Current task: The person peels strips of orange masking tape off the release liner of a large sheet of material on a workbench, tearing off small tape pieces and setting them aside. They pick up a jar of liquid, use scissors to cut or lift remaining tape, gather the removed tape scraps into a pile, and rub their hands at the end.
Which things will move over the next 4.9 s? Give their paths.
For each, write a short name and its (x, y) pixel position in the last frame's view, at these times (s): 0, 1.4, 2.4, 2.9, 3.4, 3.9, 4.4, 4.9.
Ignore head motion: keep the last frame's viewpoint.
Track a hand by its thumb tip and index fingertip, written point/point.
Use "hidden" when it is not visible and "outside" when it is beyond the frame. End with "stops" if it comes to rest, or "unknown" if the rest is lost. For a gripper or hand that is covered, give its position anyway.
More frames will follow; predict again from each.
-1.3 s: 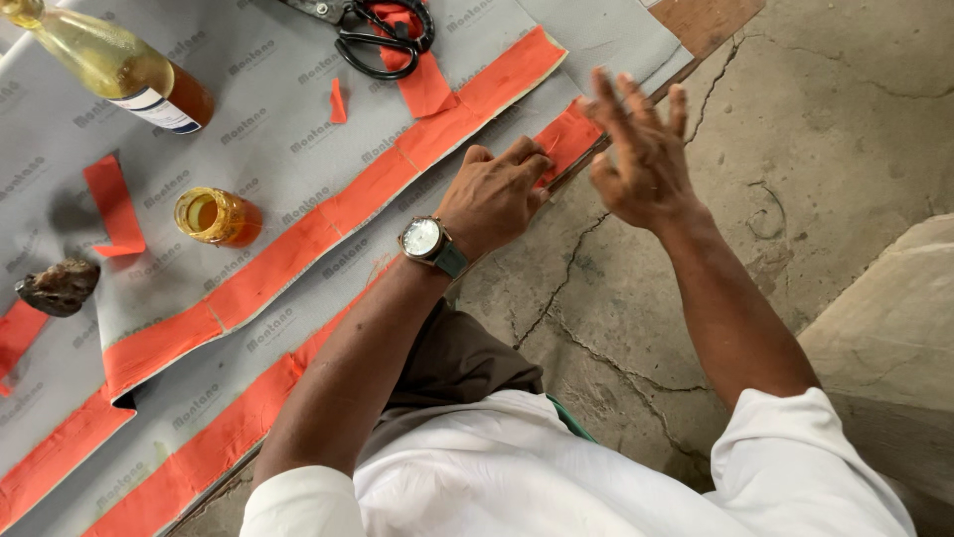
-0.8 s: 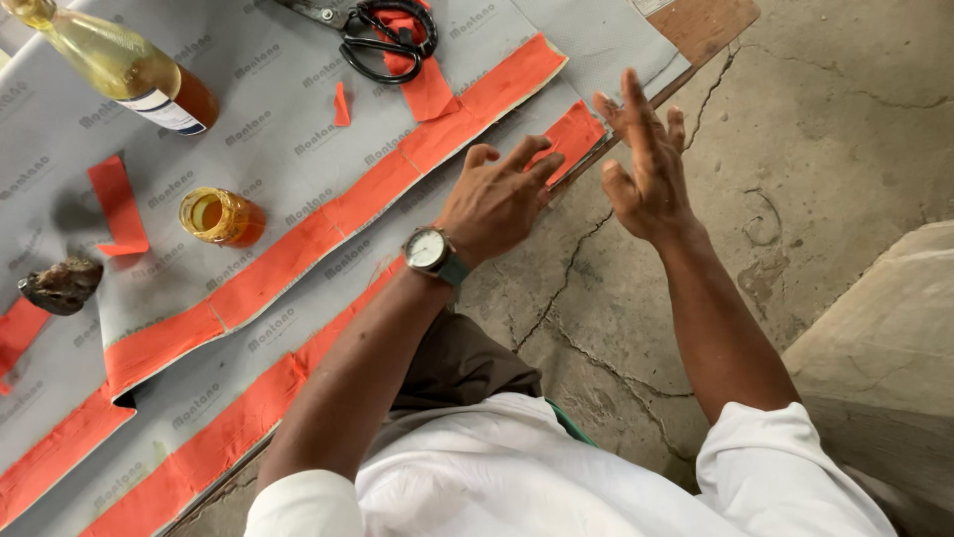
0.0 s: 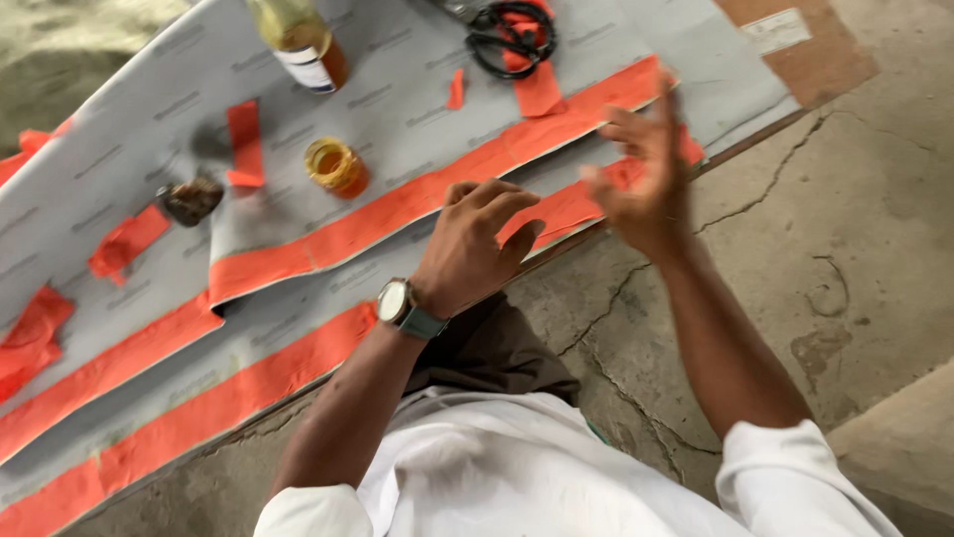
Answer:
small glass jar of amber glue: (337, 167) (686, 129) (696, 125) (712, 128) (681, 177) (756, 145) (694, 175) (695, 165)
left hand: (541, 230)/(540, 200) (630, 230)/(639, 193) (620, 214)/(627, 199) (617, 222)/(622, 203) (616, 231)/(627, 200) (613, 240)/(626, 201) stops
right hand: (588, 177)/(654, 92) (657, 166)/(752, 70) (655, 163)/(757, 73) (670, 165)/(750, 72) (672, 182)/(755, 96) (701, 175)/(820, 89) (659, 204)/(745, 114) (683, 164)/(786, 82)

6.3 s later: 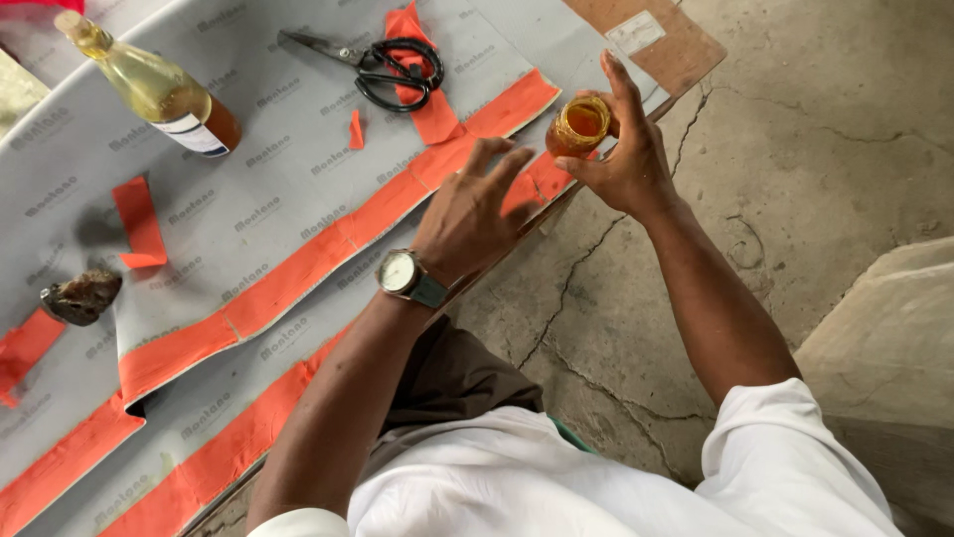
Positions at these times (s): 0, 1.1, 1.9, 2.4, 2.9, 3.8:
small glass jar of amber glue: (578, 127) (563, 130) (568, 162) (559, 164) (579, 165) (571, 118)
left hand: (538, 221)/(533, 171) (508, 254)/(511, 225) (509, 259)/(512, 223) (509, 260)/(514, 225) (509, 264)/(515, 228) (503, 264)/(512, 227)
right hand: (555, 165)/(609, 56) (541, 173)/(572, 72) (543, 201)/(587, 97) (535, 205)/(560, 105) (550, 203)/(593, 108) (547, 158)/(592, 53)

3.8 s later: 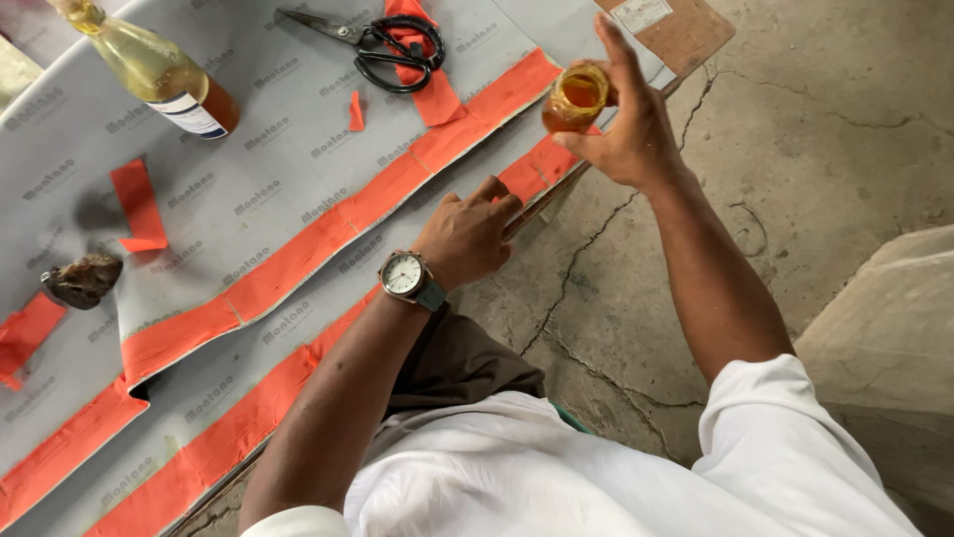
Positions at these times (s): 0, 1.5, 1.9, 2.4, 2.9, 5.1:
small glass jar of amber glue: (575, 98) (566, 36) (614, 1) (607, 9) (536, 15) hidden
left hand: (505, 249)/(515, 211) (538, 254)/(533, 221) (495, 273)/(487, 251) (391, 330)/(375, 304) (128, 330)/(66, 305) (20, 352)/outside
right hand: (551, 141)/(598, 30) (562, 76)/outside (583, 23)/outside (578, 38)/outside (520, 52)/(541, 13) (517, 106)/(523, 73)

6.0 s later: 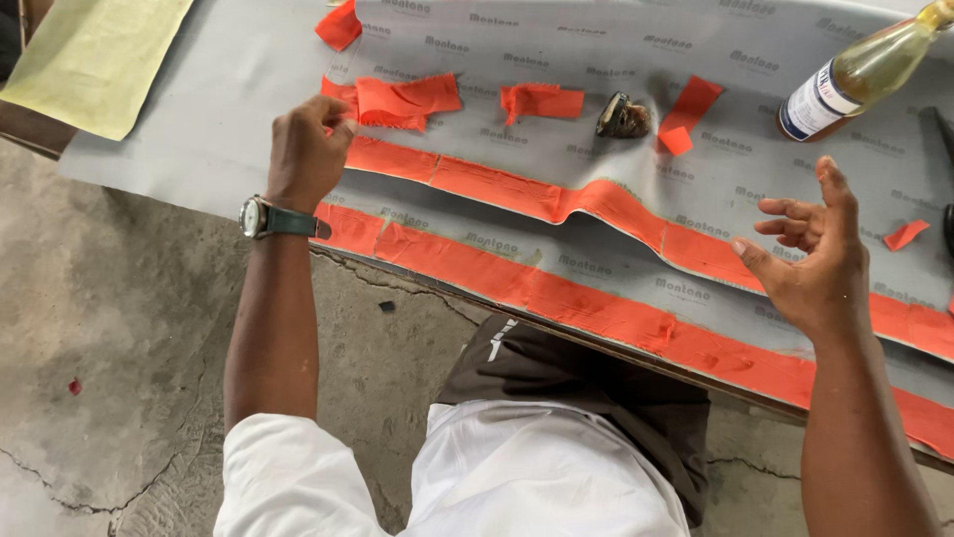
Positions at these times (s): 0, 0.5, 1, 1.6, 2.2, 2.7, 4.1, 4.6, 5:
glass bottle with white label: (853, 81) (853, 81) (853, 81) (853, 81) (853, 81) (853, 81) outside outside outside
black-handled scissors: (945, 179) (945, 179) (945, 179) (945, 179) (945, 179) (945, 179) (945, 179) (945, 179) outside
left hand: (352, 120)/(346, 103) (352, 162)/(346, 124) (449, 214)/(447, 169) (453, 204)/(445, 176) (438, 192)/(438, 153) (603, 199)/(610, 157) (758, 322)/(769, 282) (809, 330)/(834, 294) (873, 320)/(883, 273)
right hand: (739, 245)/(826, 165) (758, 299)/(845, 228) (780, 318)/(881, 250) (709, 288)/(758, 208) (770, 285)/(784, 225) (835, 105)/outside outside outside outside

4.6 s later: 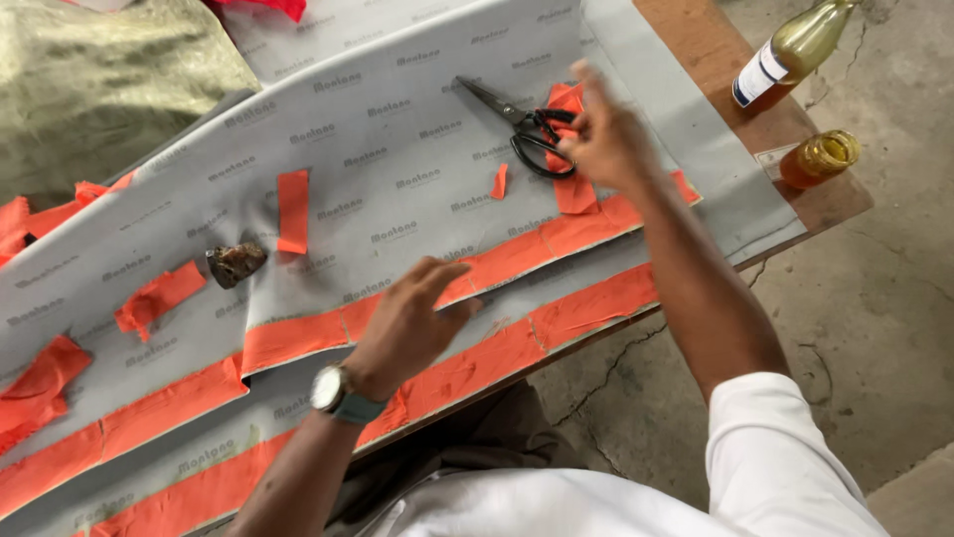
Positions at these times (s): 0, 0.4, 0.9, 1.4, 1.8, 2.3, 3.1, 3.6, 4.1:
black-handled scissors: (528, 127) (544, 115) (545, 114) (527, 103) (534, 114) (515, 137) (479, 156) stops
bunch of orange tape scraps: (569, 161) (554, 160) (512, 166) (269, 254) (69, 337) outside (52, 311) (67, 302) (61, 295)
large grey sheet with orange edging: (343, 206) (343, 206) (343, 206) (343, 206) (343, 206) (343, 206) (360, 205) (335, 210) (296, 209)
olive-green sheet with black backing: (107, 92) (107, 92) (107, 92) (107, 92) (107, 92) (107, 92) (107, 92) (107, 92) (106, 127)
left hand: (473, 306)/(468, 267) (516, 254)/(501, 213) (515, 167)/(517, 156) (276, 254)/(273, 225) (65, 335)/(73, 318) outside (66, 264)/(70, 276) (44, 260)/(29, 262) (25, 281)/outside
right hand: (568, 143)/(584, 69) (558, 136)/(560, 67) (545, 146)/(543, 136) (530, 144)/(571, 56) (549, 164)/(544, 84) (524, 155)/(519, 79) (247, 219)/(216, 140) (226, 162)/(198, 93) (140, 196)/(40, 132)

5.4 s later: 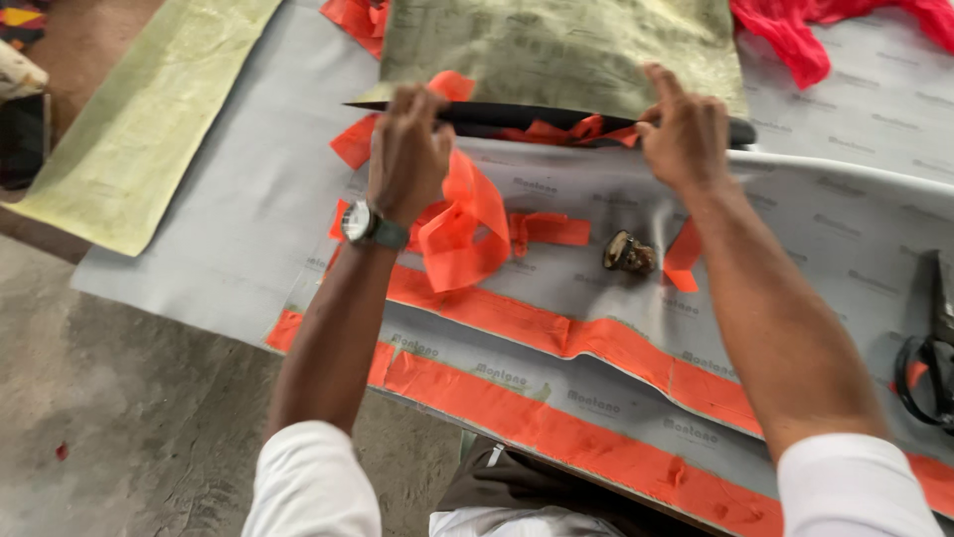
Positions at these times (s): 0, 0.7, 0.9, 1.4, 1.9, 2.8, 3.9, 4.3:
bunch of orange tape scraps: (465, 224) (449, 206) (460, 226) (452, 230) (452, 230) (586, 251) (594, 263) (555, 224)
large grey sheet with orange edging: (718, 272) (718, 272) (718, 272) (718, 272) (702, 279) (734, 313) stops
olive-green sheet with black backing: (555, 57) (566, 72) (568, 82) (572, 82) (560, 114) (583, 123) stops
left hand: (445, 129)/(442, 105) (449, 169)/(451, 154) (469, 223)/(460, 214) (537, 198)/(542, 176) (381, 196)/(370, 157) (589, 227)/(610, 172) (613, 262)/(630, 217) (552, 209)/(555, 194)
right hand: (638, 128)/(648, 64) (659, 156)/(668, 97) (660, 162)/(666, 110) (673, 123)/(684, 86) (693, 158)/(723, 101) (636, 223)/(662, 140) (615, 228)/(652, 160) (621, 219)/(683, 135)

